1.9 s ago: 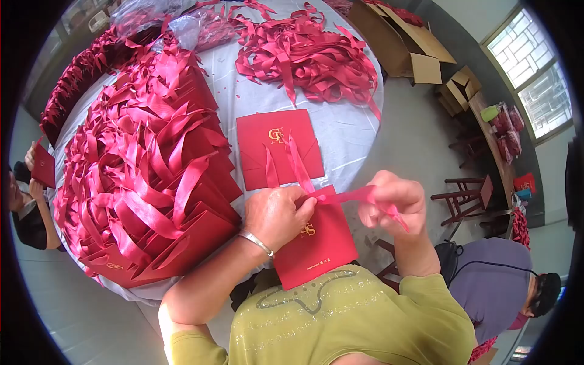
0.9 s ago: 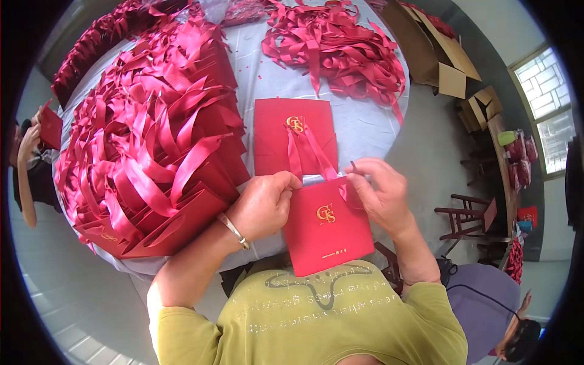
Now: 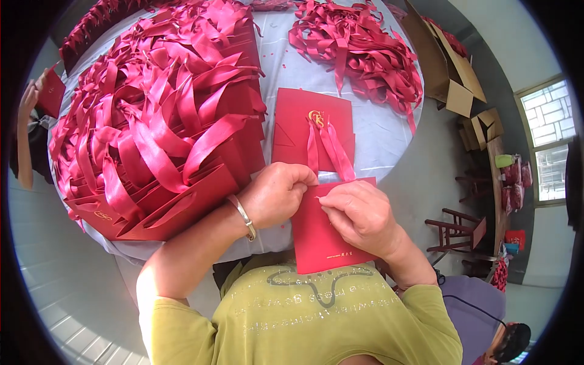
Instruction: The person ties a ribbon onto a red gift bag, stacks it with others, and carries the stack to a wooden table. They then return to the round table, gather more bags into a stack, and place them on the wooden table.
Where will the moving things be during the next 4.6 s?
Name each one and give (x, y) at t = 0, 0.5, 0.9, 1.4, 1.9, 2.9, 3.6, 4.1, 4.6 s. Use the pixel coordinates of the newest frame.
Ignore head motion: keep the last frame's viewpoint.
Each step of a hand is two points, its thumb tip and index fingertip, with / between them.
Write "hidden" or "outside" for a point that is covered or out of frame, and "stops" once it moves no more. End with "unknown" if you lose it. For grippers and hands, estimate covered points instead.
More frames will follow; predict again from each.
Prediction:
pink satin ribbon: hidden hidden hidden hidden hidden (348, 227) (340, 220) (334, 196) (335, 194)
left hand: (304, 185)/(313, 186) (298, 187)/(304, 188) (299, 187)/(303, 189) (302, 186)/(307, 191) (301, 193)/(306, 196) (314, 209)/(308, 201) (314, 211)/(309, 199) (309, 201)/(308, 189) (306, 189)/(305, 173)
right hand: (328, 208)/(329, 200) (323, 204)/(323, 199) (320, 205)/(321, 199) (322, 195)/(323, 191) (316, 205)/(319, 199) (315, 198)/(306, 189) (315, 166)/(309, 155) (354, 118)/(355, 117) (365, 165)/(365, 166)

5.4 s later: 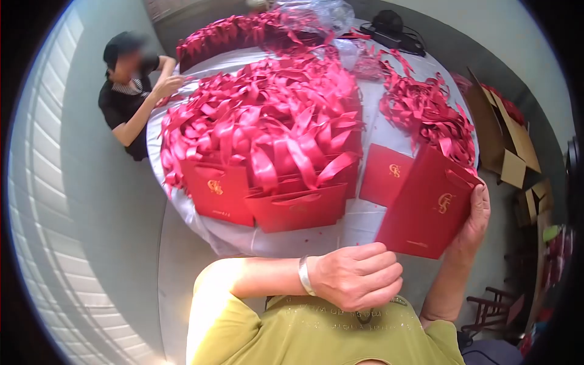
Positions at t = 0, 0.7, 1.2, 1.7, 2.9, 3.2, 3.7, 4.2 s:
red gift bag with gold logo: (429, 204) (207, 203) (222, 201) (232, 202) stops
left hand: (386, 286)/(394, 277) (193, 205)/(182, 190) (217, 205)/(189, 183) (242, 218)/(192, 203) (260, 214)/(223, 198) (259, 220)/(210, 206) (262, 213)/(222, 190) (302, 232)/(244, 193)
right hand: (478, 184)/(469, 177) (225, 198)/(215, 165) (260, 232)/(247, 213) (425, 221)/(444, 206) (444, 213)/(441, 207) (442, 213)/(440, 207) (391, 166)/(384, 126) (420, 154)/(416, 147)

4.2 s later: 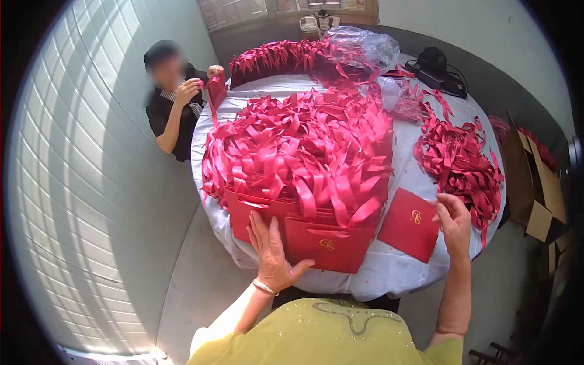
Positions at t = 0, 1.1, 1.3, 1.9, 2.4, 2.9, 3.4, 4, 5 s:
stack of red gift bags: (328, 239) (328, 239) (328, 239) (348, 230) (355, 219) (363, 209) (360, 209) (365, 199) (368, 210)
left hand: (316, 260)/(270, 216) (324, 250)/(287, 227) (328, 240)/(287, 232) (336, 238)/(297, 227) (346, 220)/(305, 205) (360, 214)/(309, 188) (357, 208)/(318, 187) (292, 211)/(242, 205) (362, 219)/(312, 210)
right hand: (440, 204)/(438, 196) (429, 216)/(428, 211) (406, 220)/(400, 206) (376, 248)/(384, 196) (374, 236)/(383, 186) (377, 226)/(398, 168) (376, 210)/(390, 170) (378, 203)/(394, 163) (377, 219)/(386, 182)

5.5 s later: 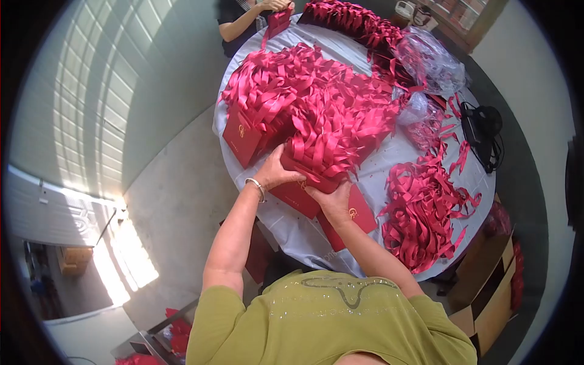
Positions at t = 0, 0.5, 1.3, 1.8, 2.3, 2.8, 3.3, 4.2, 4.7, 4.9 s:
stack of red gift bags: (306, 181) (315, 174) (260, 177) (293, 211) (341, 257) (333, 255) (337, 257) (341, 265) (328, 253) (329, 247)
left hand: (302, 178)/(291, 142) (305, 163)/(308, 140) (244, 183)/(262, 170) unknown
right hand: (306, 186)/(328, 165) (323, 173)/(339, 149) (331, 244)/(335, 219) (367, 244)/(365, 231) (391, 185)/(342, 183) (381, 199)/(349, 187) (364, 260)/(364, 229) (362, 292)/(379, 238) (350, 286)/(369, 233) (356, 274)/(380, 213)

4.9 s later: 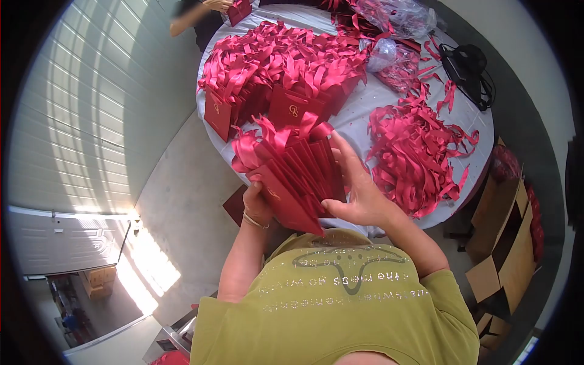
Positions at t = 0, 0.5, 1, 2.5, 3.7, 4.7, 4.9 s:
stack of red gift bags: (296, 182) (290, 191) (290, 191) (276, 190) (292, 207) (237, 205) (233, 206)
left hand: (255, 183)/(277, 159) (253, 197)/(278, 177) (252, 197)/(278, 179) (249, 191)/(273, 177) (260, 204)/(285, 192) (221, 211)/(240, 194) (217, 214)/(232, 197)
right hand: (326, 204)/(335, 134) (328, 213)/(332, 208) (319, 210)/(325, 201) (330, 201)/(328, 186) (311, 197)/(316, 184) (308, 130)/(315, 130) (311, 119)/(327, 113)

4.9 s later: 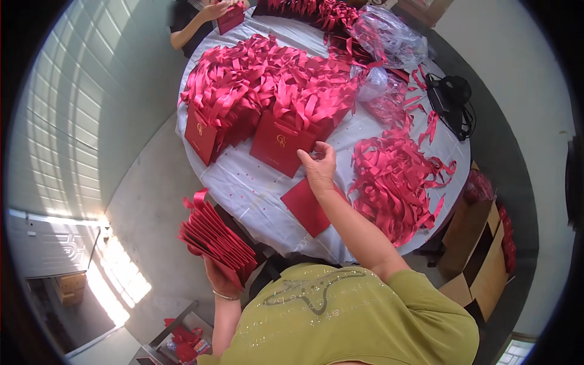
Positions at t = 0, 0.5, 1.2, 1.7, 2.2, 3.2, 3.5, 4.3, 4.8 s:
stack of red gift bags: (219, 242) (247, 242) (268, 245) (263, 253) (251, 251) (243, 257) (249, 254) (251, 247) (249, 237)
red gift bag with gold logo: (280, 145) (286, 146) (256, 186) (258, 237) (251, 237) (268, 223) (260, 226) (253, 232) (246, 233)
left hand: (204, 251)/(218, 232) (235, 255)/(241, 232) (243, 229)/(246, 224) (231, 240)/(245, 237) (206, 233)/(232, 230) (212, 241)/(234, 249) (217, 238)/(235, 237) (204, 233)/(234, 227) (227, 240)/(228, 228)
right hand: (300, 151)/(315, 146) (303, 144)/(315, 140) (284, 157)/(287, 158) (261, 210)/(263, 201) (254, 205)/(257, 198) (263, 201)/(259, 202) (267, 196)/(263, 195) (259, 200)/(261, 191) (293, 147)/(308, 144)

